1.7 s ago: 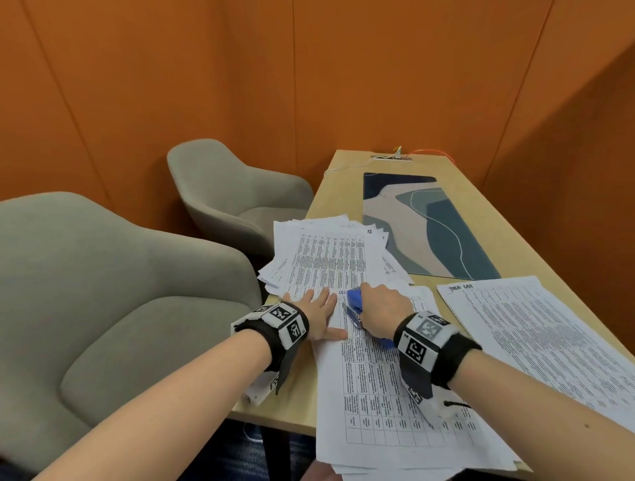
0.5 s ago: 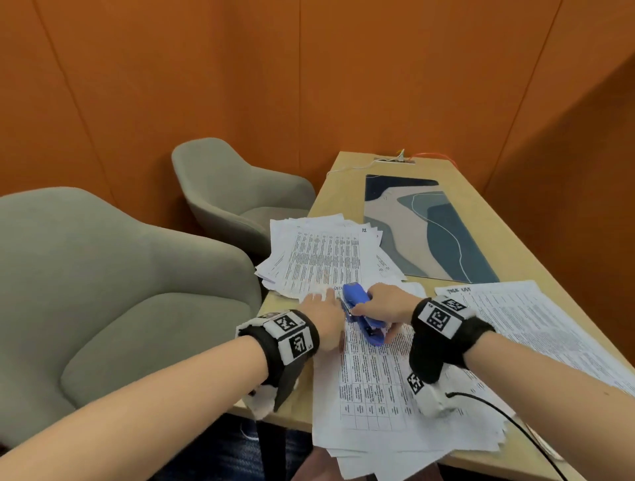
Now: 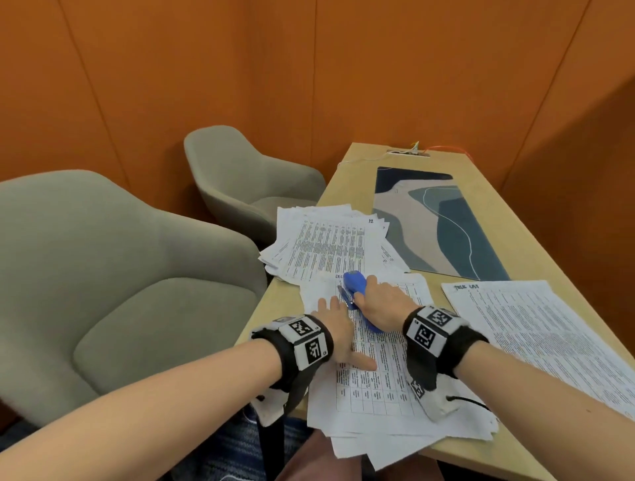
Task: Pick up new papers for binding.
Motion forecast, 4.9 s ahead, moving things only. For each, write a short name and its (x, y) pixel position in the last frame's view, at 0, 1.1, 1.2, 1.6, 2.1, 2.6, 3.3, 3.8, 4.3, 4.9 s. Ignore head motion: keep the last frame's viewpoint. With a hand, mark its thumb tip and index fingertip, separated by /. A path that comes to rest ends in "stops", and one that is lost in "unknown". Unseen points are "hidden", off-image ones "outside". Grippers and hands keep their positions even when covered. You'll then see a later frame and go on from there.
blue stapler: (357, 296) (367, 311) (365, 311) (360, 289) (358, 280) (389, 301) (395, 308) (395, 306) hidden hidden
sheaf of printed papers with blue handwritten heading: (377, 367) (366, 387) (365, 390) (369, 391) (366, 386) (371, 382) (360, 378) (360, 369) (359, 365) (362, 369)
left hand: (375, 366)/(342, 305) (342, 349)/(336, 319) (369, 355)/(339, 314) (382, 362)/(341, 295) (379, 361)/(340, 296) (380, 356)/(340, 304) (342, 283)/(340, 282) (343, 264)/(339, 274) (344, 281)/(340, 275) (350, 284)/(346, 272)
right hand: (358, 292)/(370, 290) (358, 299)/(372, 311) (356, 300)/(373, 303) (361, 297)/(374, 294) (359, 284)/(371, 280) (394, 289)/(395, 304) (394, 299)/(404, 300) (390, 297)/(402, 293) (348, 275)/(346, 280) (355, 271)/(351, 275)

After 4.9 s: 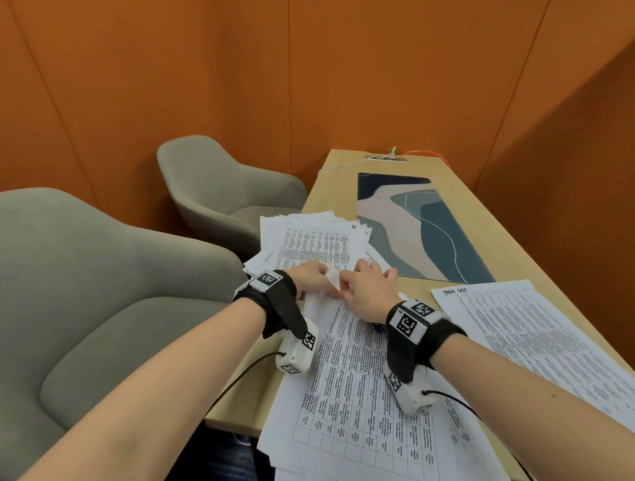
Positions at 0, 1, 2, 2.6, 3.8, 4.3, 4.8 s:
sheaf of printed papers with blue handwritten heading: (359, 385) (356, 379) (348, 379) (343, 377) (344, 374) (345, 374) (332, 376)
left hand: (341, 297)/(335, 284) (334, 297)/(332, 278) (329, 294)/(333, 281) (330, 292)/(333, 284) (324, 285)/(319, 284) (327, 286)/(319, 286) (324, 288)/(311, 286)
right hand: (345, 284)/(341, 287) (347, 286)/(341, 292) (342, 286)/(338, 291) (341, 279)/(337, 288) (339, 271)/(338, 282) (330, 282)/(328, 288) (326, 287)/(320, 291)

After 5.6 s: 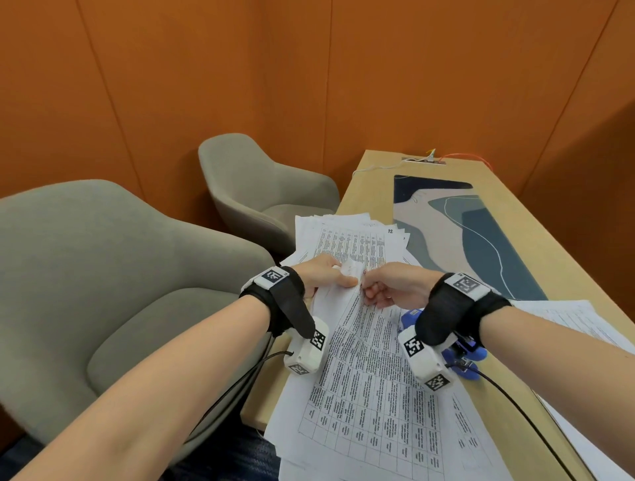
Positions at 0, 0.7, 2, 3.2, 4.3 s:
left hand: (355, 282)/(350, 282) (358, 278)/(347, 276) (355, 276)/(351, 274) (359, 274)/(357, 268) (364, 278)/(359, 269)
right hand: (363, 287)/(365, 291) (365, 271)/(363, 277) (367, 266)/(363, 274) (370, 267)/(369, 274) (371, 275)/(370, 281)

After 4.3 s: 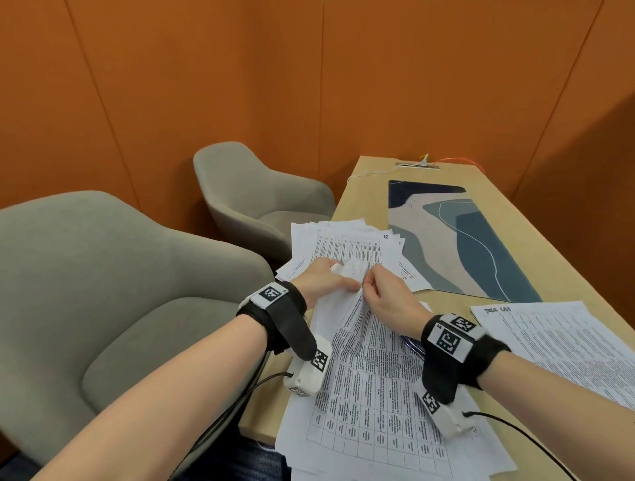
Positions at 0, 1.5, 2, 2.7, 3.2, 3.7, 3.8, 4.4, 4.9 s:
sheaf of printed papers with blue handwritten heading: (372, 381) (371, 378) (369, 376) (359, 375) (355, 375) (363, 372) (366, 374) (357, 370) (355, 376)
left hand: (360, 285)/(355, 276) (356, 280)/(351, 270) (358, 283)/(352, 273) (356, 282)/(346, 272) (351, 277)/(343, 271) (353, 277)/(359, 275) (354, 275)/(360, 272) (340, 259)/(354, 266) (346, 269)/(345, 275)
right hand: (367, 282)/(366, 288) (362, 275)/(366, 282) (361, 281)/(362, 286) (368, 282)/(364, 282) (355, 276)/(355, 279) (359, 272)/(362, 277) (361, 276)/(361, 277) (356, 247)/(355, 280) (355, 267)/(361, 277)

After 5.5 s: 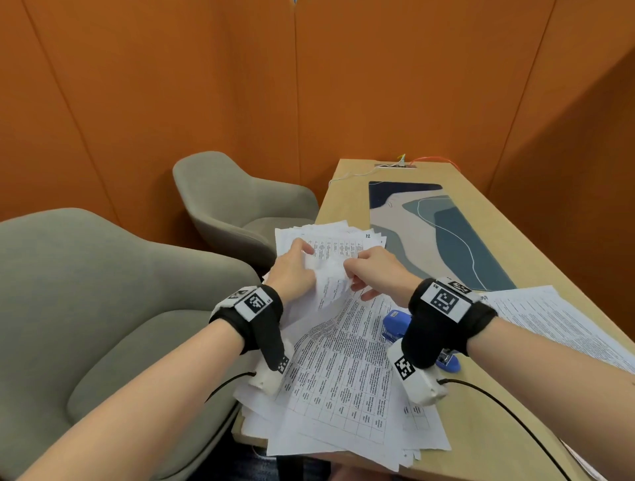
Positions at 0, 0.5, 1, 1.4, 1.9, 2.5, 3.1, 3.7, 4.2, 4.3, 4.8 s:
blue stapler: (401, 328) (401, 328) (401, 328) (401, 328) (401, 328) (401, 328) (401, 328) (431, 346) (447, 306) (461, 300) (438, 330)
sheaf of printed papers with blue handwritten heading: (340, 365) (339, 362) (341, 364) (341, 360) (337, 359) (337, 363) (347, 377) (346, 382) (350, 379) (351, 378) (364, 411)
left hand: (307, 269)/(310, 251) (340, 269)/(331, 259) (326, 267)/(318, 264) (334, 272)/(333, 273) (346, 252)/(325, 273) (316, 270)/(315, 268) (373, 324)/(370, 297) (378, 349)/(365, 307) (370, 334)/(360, 288) (369, 336)/(358, 286) (342, 317)/(354, 281)
right hand: (349, 268)/(352, 275) (343, 260)/(344, 272) (340, 276)/(341, 278) (345, 272)/(349, 273) (341, 271)/(344, 273) (357, 266)/(355, 269) (439, 325)/(442, 324) (411, 333)/(424, 332) (436, 284)/(446, 302) (451, 278)/(462, 294) (428, 305)/(438, 326)

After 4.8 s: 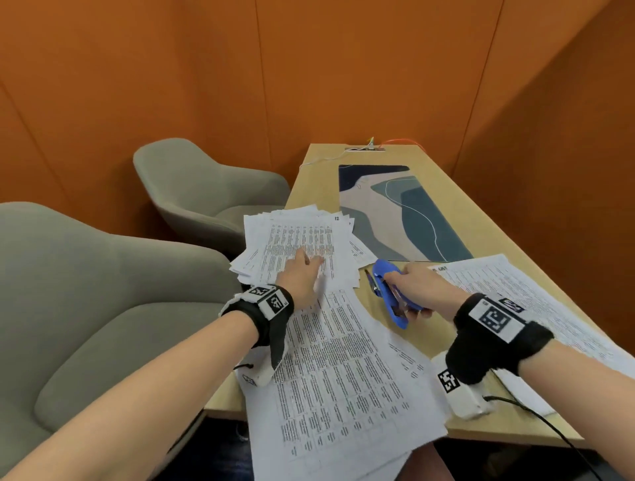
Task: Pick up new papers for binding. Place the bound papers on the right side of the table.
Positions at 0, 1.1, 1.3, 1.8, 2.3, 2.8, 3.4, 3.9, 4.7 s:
blue stapler: (390, 293) (335, 304) (340, 314) (333, 292) (364, 289) (383, 266) (447, 305) (457, 308) (477, 316)
sheaf of printed papers with blue handwritten heading: (332, 377) (332, 395) (338, 385) stops
left hand: (312, 294)/(323, 260) (334, 336)/(319, 289) (334, 336)/(319, 290) (334, 334)/(319, 288) (333, 280)/(337, 270) (361, 257)/(357, 246) (336, 261)/(337, 264) (333, 265)/(335, 269) (528, 254)/(528, 260)
right hand: (390, 276)/(399, 295) (339, 300)/(348, 280) (340, 301)/(355, 287) (337, 282)/(344, 275) (359, 277)/(365, 268) (373, 252)/(379, 244) (439, 288)/(447, 287) (401, 281)/(401, 289) (621, 220)/(602, 234)

